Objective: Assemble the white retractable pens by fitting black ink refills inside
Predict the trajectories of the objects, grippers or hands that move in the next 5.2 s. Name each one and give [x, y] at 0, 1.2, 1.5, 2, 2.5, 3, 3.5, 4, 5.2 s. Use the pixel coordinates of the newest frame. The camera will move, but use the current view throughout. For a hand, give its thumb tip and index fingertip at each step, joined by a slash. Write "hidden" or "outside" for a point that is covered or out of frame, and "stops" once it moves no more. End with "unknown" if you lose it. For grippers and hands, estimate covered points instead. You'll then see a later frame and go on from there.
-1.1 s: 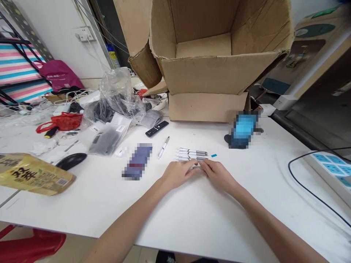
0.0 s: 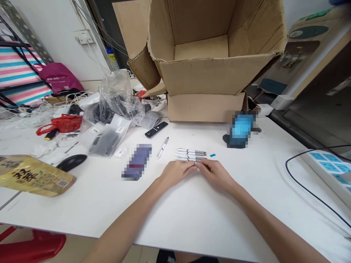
white retractable pen: [196, 167] [198, 170] [197, 172] [201, 177] [206, 179] [205, 180] [205, 180] [206, 182] [205, 184]
left hand: [194, 168]/[194, 170] [193, 169]/[196, 171] [192, 171]/[197, 176] [195, 176]/[192, 175] [194, 182]/[190, 181] [192, 179]/[189, 181] stops
right hand: [198, 164]/[205, 173] [193, 172]/[191, 169] [195, 175]/[197, 177] [192, 176]/[207, 183] [194, 182]/[201, 185] [191, 183]/[199, 184] [190, 184]/[198, 184] [192, 182]/[200, 185] [190, 191]/[199, 190]

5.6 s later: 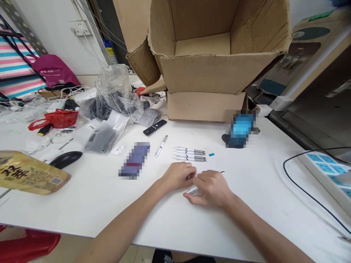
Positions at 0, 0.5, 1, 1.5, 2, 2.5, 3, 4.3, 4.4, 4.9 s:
white retractable pen: [203, 183] [203, 186] [202, 188] [201, 188] [200, 187] [203, 184] [200, 172] [179, 142] [172, 140] [166, 144]
left hand: [193, 179]/[190, 179] [193, 178]/[191, 179] [194, 178]/[191, 180] [192, 179]/[191, 180] [191, 179]/[191, 180] [194, 177]/[190, 180] [194, 174]/[195, 171] [173, 150]/[173, 151] [166, 149]/[167, 151] [162, 150]/[162, 153]
right hand: [188, 191]/[198, 189] [187, 196]/[198, 194] [188, 196]/[199, 198] [186, 197]/[199, 199] [185, 195]/[199, 197] [190, 186]/[199, 190] [193, 174]/[200, 177] [203, 161]/[197, 154] [202, 162]/[196, 155] [201, 163]/[195, 158]

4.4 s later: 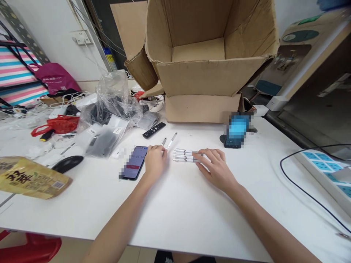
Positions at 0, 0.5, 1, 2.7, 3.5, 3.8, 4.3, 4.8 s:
white retractable pen: [171, 142] [165, 146] [165, 146] [163, 150] stops
left hand: [166, 151]/[166, 153] [161, 152]/[162, 155] [160, 154]/[161, 155] [188, 164]/[191, 168] [184, 164]/[192, 163] [189, 164]/[190, 164] stops
right hand: [200, 162]/[194, 156] [200, 164]/[193, 159] [199, 165]/[193, 158] [199, 165]/[195, 168] [199, 167]/[195, 171] [202, 165]/[195, 167] [197, 165]/[199, 162] [198, 163]/[197, 153]

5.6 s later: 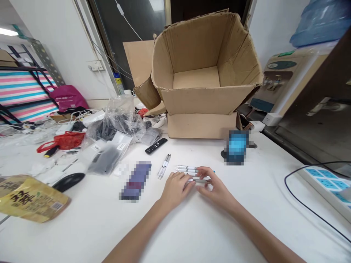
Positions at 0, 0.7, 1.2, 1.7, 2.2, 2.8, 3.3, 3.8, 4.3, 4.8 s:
white retractable pen: [190, 180] [179, 175] [181, 177] [183, 179] [180, 177] [179, 176] stops
left hand: [193, 182]/[193, 183] [183, 173]/[182, 182] [185, 175]/[183, 183] [190, 177]/[185, 185] [186, 174]/[183, 184] [184, 172]/[179, 183] stops
right hand: [198, 183]/[197, 171] [208, 173]/[207, 162] [211, 171]/[212, 174] [208, 169]/[206, 179] [203, 175]/[203, 179] [204, 174]/[205, 182] [204, 173]/[206, 184] [204, 173]/[205, 182] [204, 173]/[205, 183] [203, 174]/[204, 180]

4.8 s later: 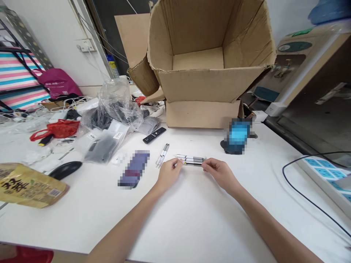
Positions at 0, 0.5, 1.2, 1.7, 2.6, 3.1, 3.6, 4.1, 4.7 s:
white retractable pen: [175, 165] [178, 166] [183, 170] [181, 166] [181, 166] [181, 166] [189, 169] [190, 168] [192, 168]
left hand: [181, 160]/[176, 170] [183, 163]/[179, 172] [187, 167]/[183, 176] [185, 164]/[182, 174] [184, 164]/[181, 173] [184, 164]/[181, 173] [192, 170]/[191, 172] [191, 170]/[193, 171] [194, 170]/[195, 169]
right hand: [202, 164]/[203, 169] [202, 164]/[202, 167] [198, 171]/[196, 174] [213, 163]/[205, 162] [206, 162]/[205, 161] [204, 162]/[202, 163] [198, 168]/[198, 174] [199, 168]/[199, 174] [199, 168]/[205, 179]

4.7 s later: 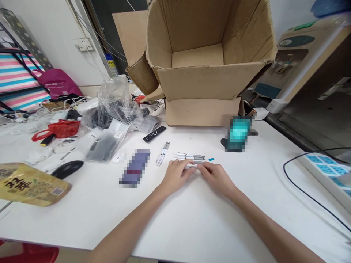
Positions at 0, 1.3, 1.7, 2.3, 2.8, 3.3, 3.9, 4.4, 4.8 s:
white retractable pen: [192, 166] [193, 165] [194, 165] [196, 169] [213, 169] [206, 172] [206, 173] [226, 161] [224, 162]
left hand: [194, 168]/[195, 167] [192, 166]/[196, 169] [192, 169]/[197, 165] [194, 171]/[197, 170] [190, 167]/[191, 167] [191, 173]/[191, 178] [191, 172]/[191, 177] stops
right hand: [199, 166]/[205, 176] [199, 168]/[205, 175] [201, 162]/[211, 175] [195, 172]/[193, 167] [198, 170]/[208, 176] [194, 175]/[205, 181] [194, 178]/[201, 181] [242, 147]/[241, 160] [239, 150]/[237, 161]

